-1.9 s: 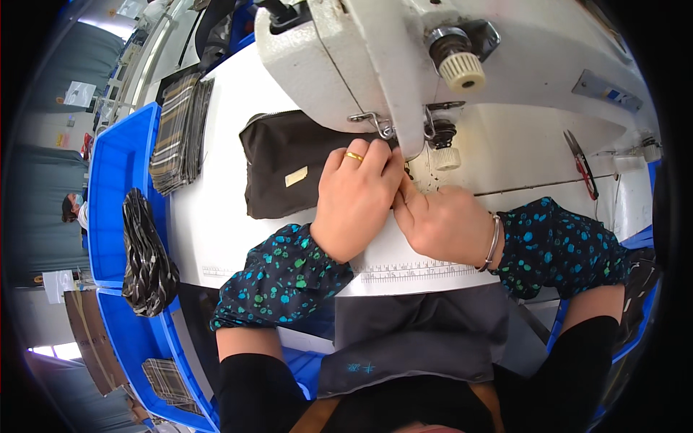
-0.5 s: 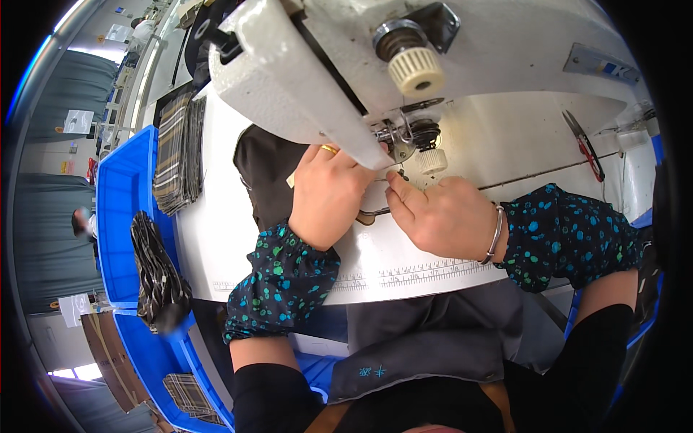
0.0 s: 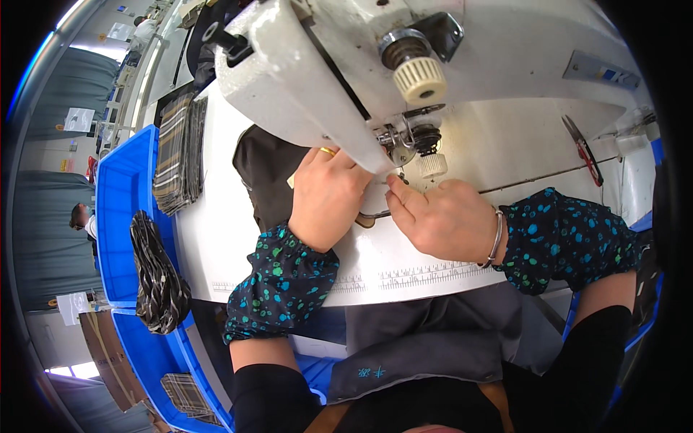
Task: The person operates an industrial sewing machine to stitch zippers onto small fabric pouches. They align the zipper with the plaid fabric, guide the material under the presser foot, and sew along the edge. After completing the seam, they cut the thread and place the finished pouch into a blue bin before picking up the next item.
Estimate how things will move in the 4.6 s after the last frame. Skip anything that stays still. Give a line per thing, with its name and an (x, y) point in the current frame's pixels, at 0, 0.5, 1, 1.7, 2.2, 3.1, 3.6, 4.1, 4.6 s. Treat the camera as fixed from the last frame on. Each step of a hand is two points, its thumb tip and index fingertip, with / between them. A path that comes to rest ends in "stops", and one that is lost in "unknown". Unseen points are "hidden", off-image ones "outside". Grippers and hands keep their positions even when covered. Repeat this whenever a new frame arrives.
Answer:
dark brown zippered pouch: (284, 173) (287, 181) (333, 218) (335, 202) (335, 191) (338, 183) (341, 206) (321, 187) (332, 186)
left hand: (356, 171)/(374, 156) (345, 175)/(368, 154) (360, 204)/(375, 169) (377, 220)/(384, 171) (377, 231)/(392, 179) (376, 215)/(392, 183) (357, 198)/(355, 174) (279, 125)/(272, 119) (296, 124)/(287, 117)
right hand: (411, 218)/(401, 195) (402, 220)/(396, 204) (397, 225)/(400, 214) (414, 246)/(406, 223) (414, 232)/(411, 208) (414, 238)/(413, 218) (397, 226)/(394, 201) (386, 241)/(381, 210) (390, 242)/(386, 209)

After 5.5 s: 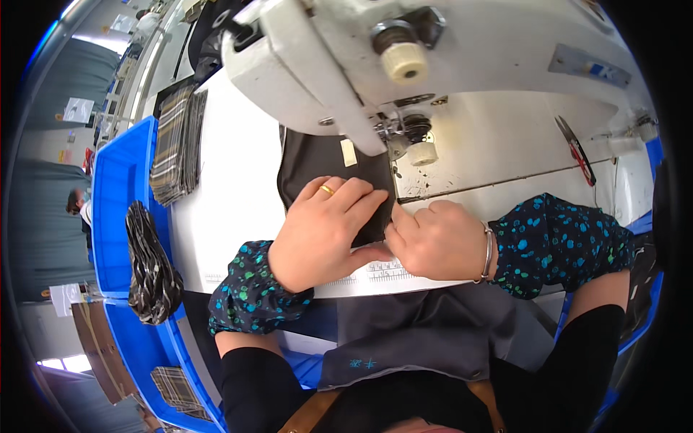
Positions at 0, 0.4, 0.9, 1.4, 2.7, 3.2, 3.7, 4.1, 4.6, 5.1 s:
dark brown zippered pouch: (336, 168) (337, 162) (325, 135) (330, 135) (302, 131) (276, 146) (524, 234) hidden (650, 257) (645, 259)
left hand: (376, 250)/(387, 192) (384, 241)/(393, 190) (382, 202)/(376, 158) (364, 203)/(373, 186) (360, 165)/(370, 143) (339, 174)/(353, 150) (371, 237)/(369, 227) (362, 210)/(356, 202) (352, 214)/(347, 206) (379, 222)/(377, 208)
right hand: (403, 242)/(409, 229) (411, 235)/(414, 223) (405, 189)/(406, 181) (404, 189)/(405, 185) (411, 187)/(417, 185) (384, 180)/(390, 175) (595, 290)/(604, 261) unknown

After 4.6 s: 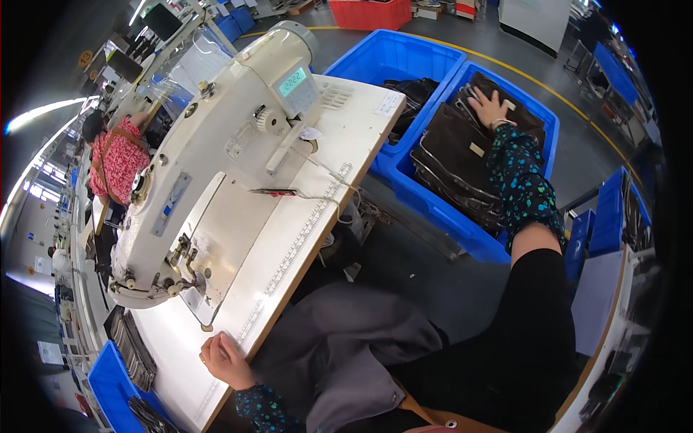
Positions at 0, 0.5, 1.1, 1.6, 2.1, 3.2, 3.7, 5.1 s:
dark brown zippered pouch: (504, 111) (513, 114) (317, 357) stops
plaid fabric panel: (130, 346) (130, 346) (130, 346) (132, 347) (193, 371) (202, 345) stops
dark brown zippered pouch: hidden hidden hidden hidden hidden (137, 431) (149, 414) (150, 415)
left hand: (222, 337)/(220, 335) (234, 333)/(227, 326) (194, 339)/(192, 331) (146, 354)/(146, 360) (195, 332)/(200, 327) outside (153, 425)/outside (124, 414)/(122, 413)
right hand: (466, 97)/(474, 86) (510, 99)/(496, 91) (337, 198)/(326, 182) (288, 306)/(276, 286) (254, 376)/(227, 360) (253, 341)/(234, 323) (253, 341)/(234, 324) (247, 347)/(229, 328)

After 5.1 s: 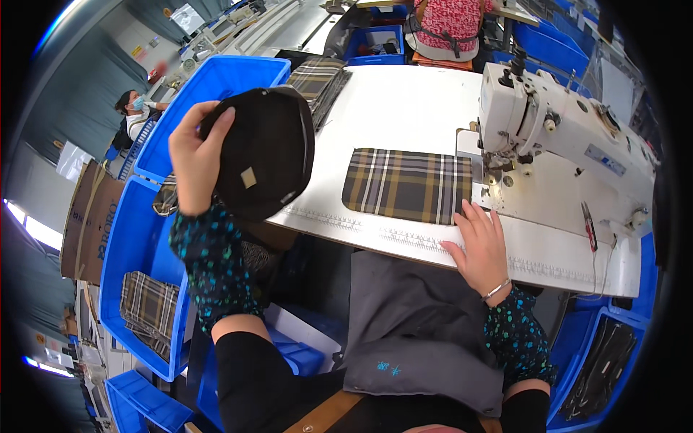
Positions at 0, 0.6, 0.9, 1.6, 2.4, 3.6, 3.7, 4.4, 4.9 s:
plaid fabric panel: (409, 186) (418, 186) (418, 186) (418, 186) (420, 175) (439, 248) stops
dark brown zippered pouch: (260, 152) (400, 301) (409, 273) (428, 290) (396, 221) (419, 204) stops
left hand: (232, 112)/(227, 109) (373, 260)/(401, 228) (367, 264)/(401, 232) (405, 274)/(417, 260) (420, 249)/(431, 194) (465, 188)/(457, 182) (466, 188)/(458, 181) (464, 184)/(455, 175) (462, 186)/(452, 178)
right hand: (445, 244)/(458, 216) (420, 271)/(428, 250) (446, 270)/(451, 253) (463, 277)/(468, 262) (456, 232)/(452, 207) (478, 229)/(477, 216) stops

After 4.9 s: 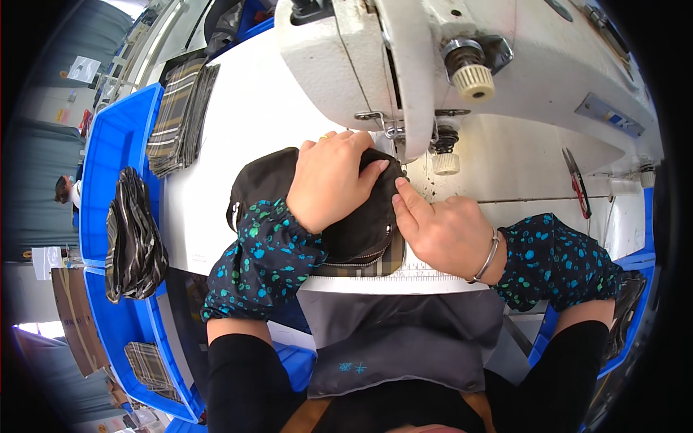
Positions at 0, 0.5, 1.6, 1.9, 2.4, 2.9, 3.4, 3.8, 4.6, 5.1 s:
plaid fabric panel: (361, 267) (354, 244) (359, 234) (268, 225) (267, 232) (276, 219) (278, 218) (281, 213) (277, 200) (278, 201)
dark brown zippered pouch: (323, 212) (321, 188) (319, 182) (317, 173) (316, 177) (312, 162) (315, 163) (311, 156) (307, 149) (309, 150)
left hand: (379, 165)/(364, 157) (382, 139)/(381, 123) (378, 144)/(362, 115) (371, 225)/(384, 193) (374, 222)/(389, 194) (386, 193)/(393, 172) (382, 197)/(395, 181) (388, 185)/(400, 170) (371, 193)/(388, 171) (375, 196)/(394, 172)
right hand: (412, 219)/(409, 201) (414, 200)/(404, 181) (421, 197)/(407, 172) (417, 230)/(409, 210) (412, 243)/(403, 220) (414, 225)/(406, 200) (410, 231)/(406, 209) (412, 222)/(407, 200) stops

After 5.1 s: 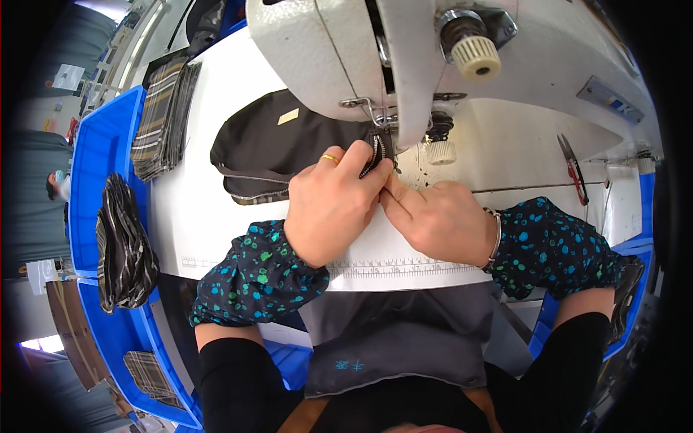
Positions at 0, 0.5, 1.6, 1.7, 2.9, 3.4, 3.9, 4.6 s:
plaid fabric panel: (265, 199) (263, 202) hidden hidden (312, 243) (357, 241) (363, 217) (363, 238)
dark brown zippered pouch: (295, 145) (287, 143) (275, 160) (274, 161) (284, 178) (316, 215) (317, 209) (318, 214)
left hand: (366, 189)/(385, 163) (367, 167)/(378, 144) (352, 157)/(370, 139) (353, 157)/(371, 140) (370, 162)/(374, 142) (363, 173)/(354, 165) (342, 172)/(329, 167) (362, 178)/(376, 157)
right hand: (402, 215)/(394, 192) (399, 191)/(390, 172) (397, 191)/(381, 172) (394, 190)/(383, 174) (401, 181)/(406, 177) (406, 180)/(409, 175) (402, 185)/(405, 180) (394, 204)/(390, 188)

